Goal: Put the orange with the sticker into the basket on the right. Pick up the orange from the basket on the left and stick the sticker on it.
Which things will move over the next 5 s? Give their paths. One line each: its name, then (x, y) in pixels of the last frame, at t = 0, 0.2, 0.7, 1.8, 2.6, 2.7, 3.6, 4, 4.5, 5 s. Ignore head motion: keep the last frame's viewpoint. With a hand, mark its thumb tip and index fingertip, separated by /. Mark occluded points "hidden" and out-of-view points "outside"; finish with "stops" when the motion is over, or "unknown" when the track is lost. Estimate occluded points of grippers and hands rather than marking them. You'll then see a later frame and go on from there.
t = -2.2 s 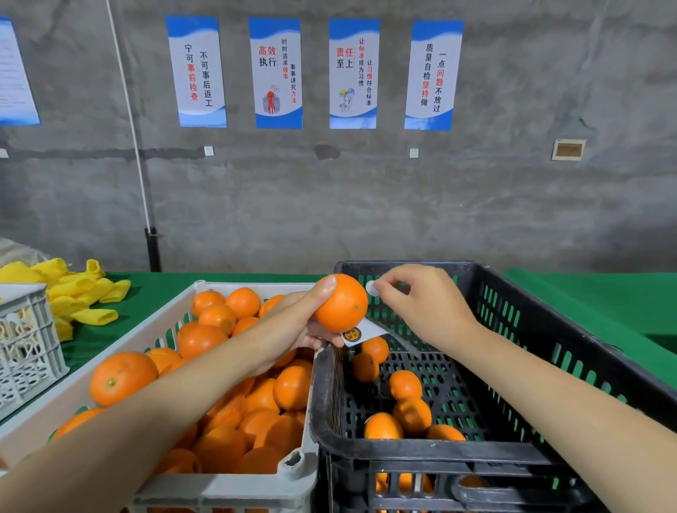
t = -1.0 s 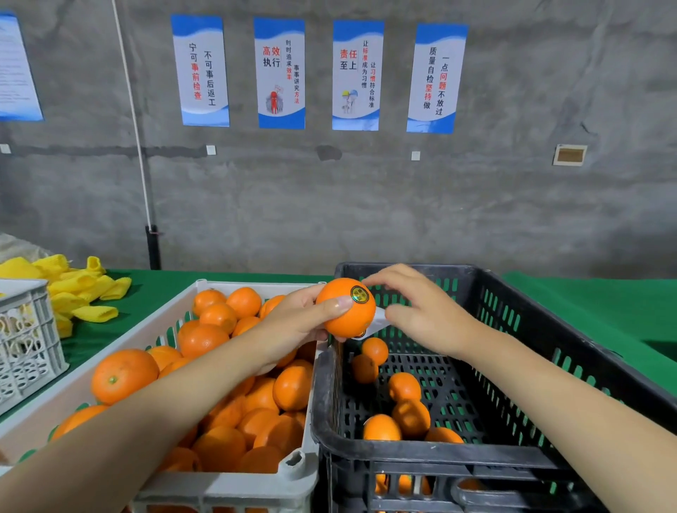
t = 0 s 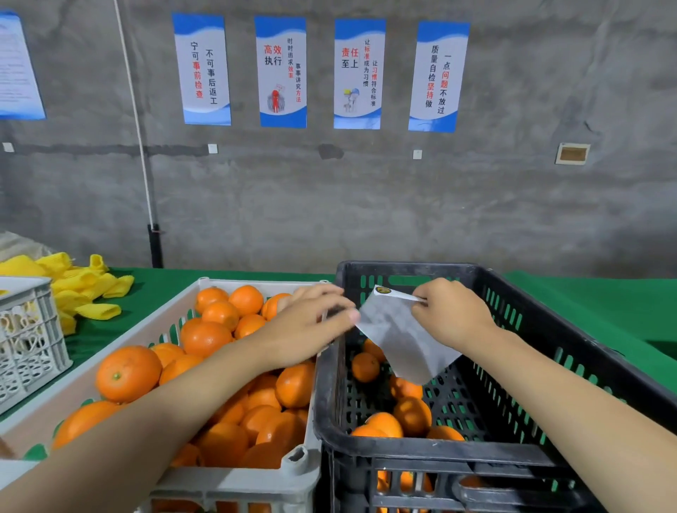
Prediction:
orange: (297, 384) (297, 384) (301, 382) (308, 276) (327, 288) (327, 288) (332, 289) (335, 291) (340, 305) (339, 305)
white sticker sheet: (407, 334) (405, 335) (401, 348) (367, 294) (359, 304) (360, 303) (357, 300) (369, 259) (372, 272) (380, 305)
round holographic sticker: hidden hidden hidden (358, 303) (353, 305) (355, 304) (358, 298) (366, 272) (356, 309) (343, 304)
left hand: (355, 315)/(359, 309) (289, 331)/(296, 320) (303, 406)/(309, 363) (302, 248)/(330, 272) (322, 265)/(329, 269) (321, 265)/(331, 270) (327, 268)/(336, 271) (336, 280)/(346, 286) (351, 304)/(349, 294) (343, 296)/(351, 297)
right hand: (425, 304)/(432, 315) (416, 297)/(412, 304) (411, 305)/(414, 320) (405, 303)/(379, 277) (358, 310)/(356, 293) (358, 309)/(355, 290) (363, 296)/(364, 299) (370, 274)/(362, 276) (355, 308)/(385, 308) (382, 297)/(371, 275)

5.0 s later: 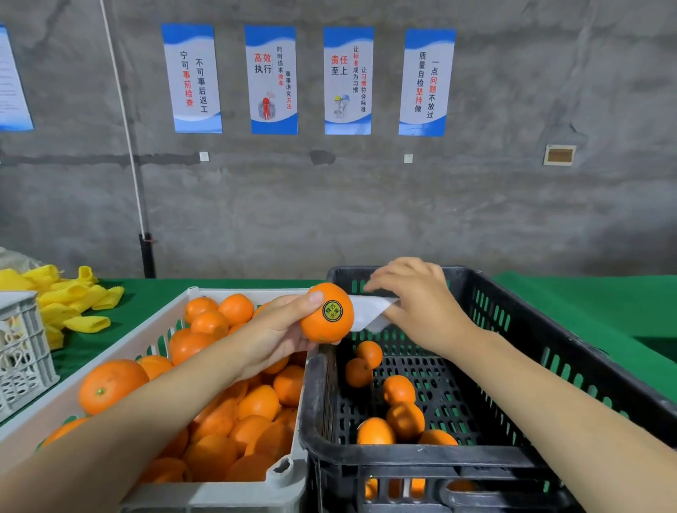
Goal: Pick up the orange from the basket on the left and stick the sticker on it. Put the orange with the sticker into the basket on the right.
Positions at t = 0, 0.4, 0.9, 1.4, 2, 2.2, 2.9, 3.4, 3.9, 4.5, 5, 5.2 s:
orange: (326, 313) (350, 340) (399, 433) (399, 433) (399, 433) (399, 433) (399, 433) (399, 433) hidden hidden hidden hidden
orange: hidden (273, 318) (273, 318) (273, 319) (274, 316) (311, 311) (286, 285) (311, 306) (304, 306) (321, 316) (328, 335) (330, 339)
white sticker sheet: (369, 311) (403, 320) (393, 332) (393, 334) (391, 352) (391, 351) (362, 269) (339, 318) (338, 327) (350, 333) (348, 377) (347, 381)
round holographic sticker: (332, 311) (359, 352) (393, 437) hidden hidden hidden hidden hidden hidden hidden hidden hidden
left hand: (331, 303)/(341, 304) (357, 338)/(363, 324) (352, 341)/(361, 341) (267, 335)/(268, 328) (293, 322)/(265, 304) (327, 321)/(315, 294) (284, 257)/(324, 283) (308, 278)/(325, 282) (307, 273)/(328, 295) (319, 284)/(335, 290) (337, 306)/(351, 327) (338, 314)/(355, 333)
right hand: (372, 303)/(360, 281) (415, 284)/(423, 302) (404, 294)/(411, 312) (406, 299)/(394, 302) (396, 307)/(398, 321) (394, 307)/(402, 323) (390, 304)/(358, 287) (342, 310)/(340, 297) (344, 323)/(337, 306) (337, 323)/(346, 319) (341, 317)/(332, 312) (350, 316)/(336, 318)

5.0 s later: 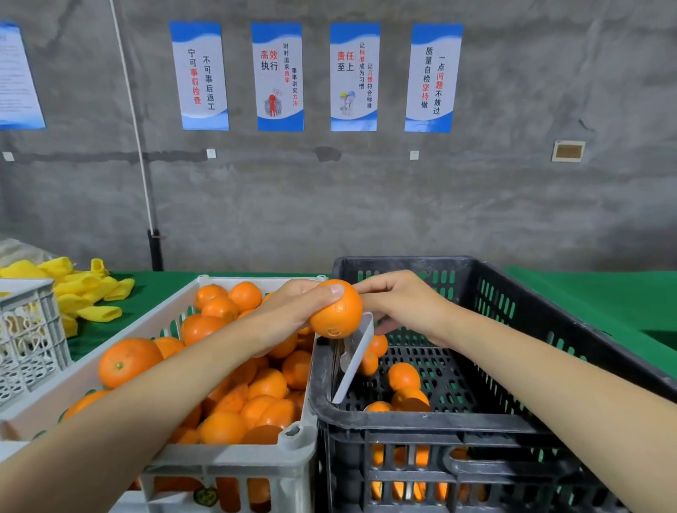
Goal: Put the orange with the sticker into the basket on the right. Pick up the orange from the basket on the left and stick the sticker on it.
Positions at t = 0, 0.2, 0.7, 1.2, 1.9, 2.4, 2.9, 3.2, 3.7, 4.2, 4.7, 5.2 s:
orange: (335, 309) (337, 313) (337, 319) (333, 311) (325, 302) (311, 281) (319, 300) (328, 302) (323, 300) (322, 297) (328, 301) (333, 301)
white sticker sheet: (354, 354) (353, 358) (369, 361) (360, 371) (347, 361) (395, 348) (374, 306) (365, 336) (378, 334) (380, 339) (376, 348) (372, 343)
left hand: (344, 284)/(358, 307) (345, 293)/(361, 312) (347, 303)/(352, 315) (339, 287)/(357, 306) (326, 278)/(345, 292) (313, 253)/(326, 265) (345, 276)/(346, 279) (357, 286)/(360, 277) (346, 287)/(348, 284) (349, 290)/(348, 290) (356, 300)/(353, 294) (359, 297)/(357, 289)
right hand: (347, 298)/(338, 293) (357, 297)/(343, 299) (361, 307)/(348, 293) (356, 310)/(337, 300) (348, 309)/(331, 295) (375, 285)/(368, 290) (364, 270)/(360, 275) (354, 290)/(348, 290) (358, 300)/(344, 287) (356, 298)/(348, 293) (352, 284)/(345, 296) (361, 289)/(355, 294)

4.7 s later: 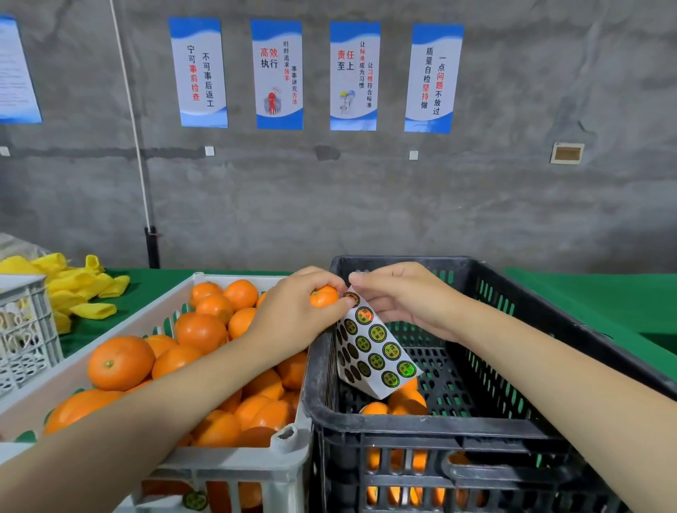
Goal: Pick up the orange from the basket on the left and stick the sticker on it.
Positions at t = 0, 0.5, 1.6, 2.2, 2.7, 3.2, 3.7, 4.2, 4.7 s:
orange: (325, 300) (330, 301) (318, 300) (321, 298) (325, 294) (324, 288) (355, 343) (367, 405) hidden
white sticker sheet: (373, 349) (369, 343) (413, 357) (393, 356) (399, 366) (401, 353) (423, 346) (394, 332) (380, 305)
round holographic sticker: (351, 299) (356, 298) (342, 277) (348, 275) (336, 297) (334, 287) hidden hidden hidden
left hand: (353, 300)/(350, 293) (357, 296)/(354, 288) (342, 273)/(338, 277) (343, 272)/(344, 273) (321, 245)/(345, 269) (342, 278)/(344, 264) (383, 344)/(389, 324) (367, 313)/(356, 278) (340, 283)/(349, 295)
right hand: (350, 283)/(342, 295) (358, 288)/(352, 294) (391, 283)/(372, 297) (353, 277)/(353, 285) (340, 292)/(338, 302) (350, 279)/(360, 290) (412, 256)/(405, 261) (383, 260)/(379, 265) (377, 256)/(372, 244)

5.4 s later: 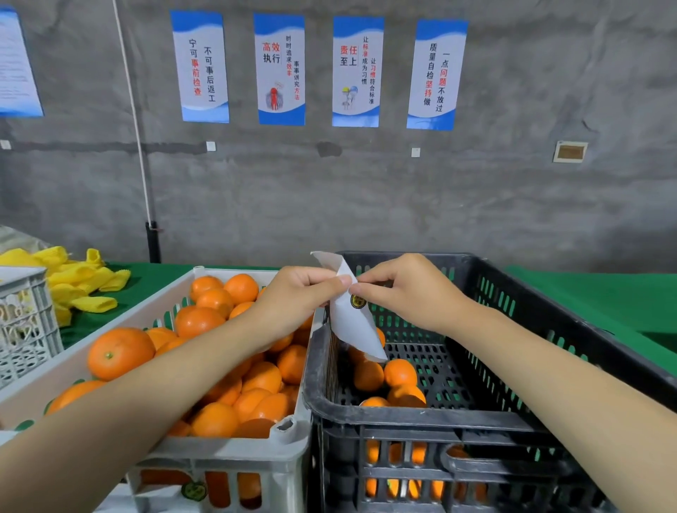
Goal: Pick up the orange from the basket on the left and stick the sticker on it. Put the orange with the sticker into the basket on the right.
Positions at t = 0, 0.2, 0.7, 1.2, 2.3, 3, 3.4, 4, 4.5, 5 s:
orange: hidden hidden hidden hidden (335, 284) (335, 278) (361, 320) (353, 384) stops
white sticker sheet: (353, 309) (352, 314) (366, 338) (405, 340) (407, 329) (403, 337) (438, 338) (399, 334) (360, 302) (350, 298)
round holographic sticker: hidden hidden (369, 236) (361, 258) (354, 265) (340, 263) hidden hidden hidden hidden
left hand: (347, 275)/(356, 291) (346, 279)/(357, 294) (357, 301)/(359, 315) (315, 276)/(322, 276) (346, 309)/(333, 249) (353, 305)/(339, 246) (369, 325)/(369, 295) (359, 299)/(358, 282) (336, 271)/(341, 287) (336, 263)/(339, 273)
right hand: (350, 283)/(348, 291) (357, 286)/(347, 295) (380, 237)/(380, 257) (370, 254)/(374, 263) (363, 258)/(367, 270) (362, 273)/(359, 277) (423, 242)/(416, 239) (386, 240)/(374, 235) (373, 257)/(373, 250) (349, 282)/(346, 276)

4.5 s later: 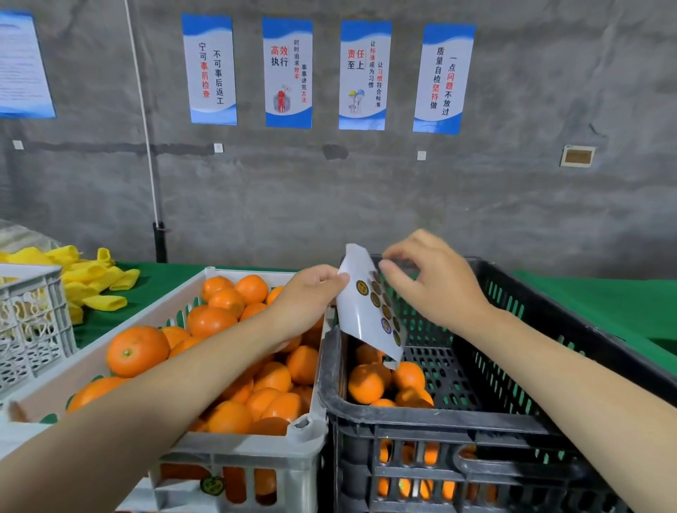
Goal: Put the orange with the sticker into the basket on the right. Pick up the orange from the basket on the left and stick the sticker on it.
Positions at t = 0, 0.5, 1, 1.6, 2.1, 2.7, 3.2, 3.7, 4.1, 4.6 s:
orange: (212, 323) (212, 323) (212, 323) (212, 323) (213, 309) (270, 267) (346, 293) (343, 294) (345, 294) (387, 359)
white sticker sheet: (370, 305) (361, 300) (359, 298) (387, 346) (415, 363) (407, 359) (432, 346) (415, 352) (407, 345) (425, 326)
round holographic sticker: hidden (364, 276) (367, 267) (373, 256) (373, 296) (375, 298) (374, 284) (353, 282) (357, 283) (397, 333)
left hand: (347, 274)/(352, 290) (348, 266)/(350, 276) (343, 276)/(350, 284) (358, 270)/(358, 296) (252, 319)/(240, 292) (296, 261)/(263, 243) (368, 317)/(352, 258) (369, 313)/(353, 262) (368, 312)/(351, 260) (400, 366)/(409, 329)
right hand: (385, 260)/(384, 254) (360, 284)/(357, 278) (375, 261)/(367, 271) (379, 253)/(379, 268) (375, 286)/(379, 300) (372, 290)/(382, 301) (375, 278)/(383, 280) (358, 286)/(360, 292) (378, 267)/(408, 291) (404, 249)/(435, 280)

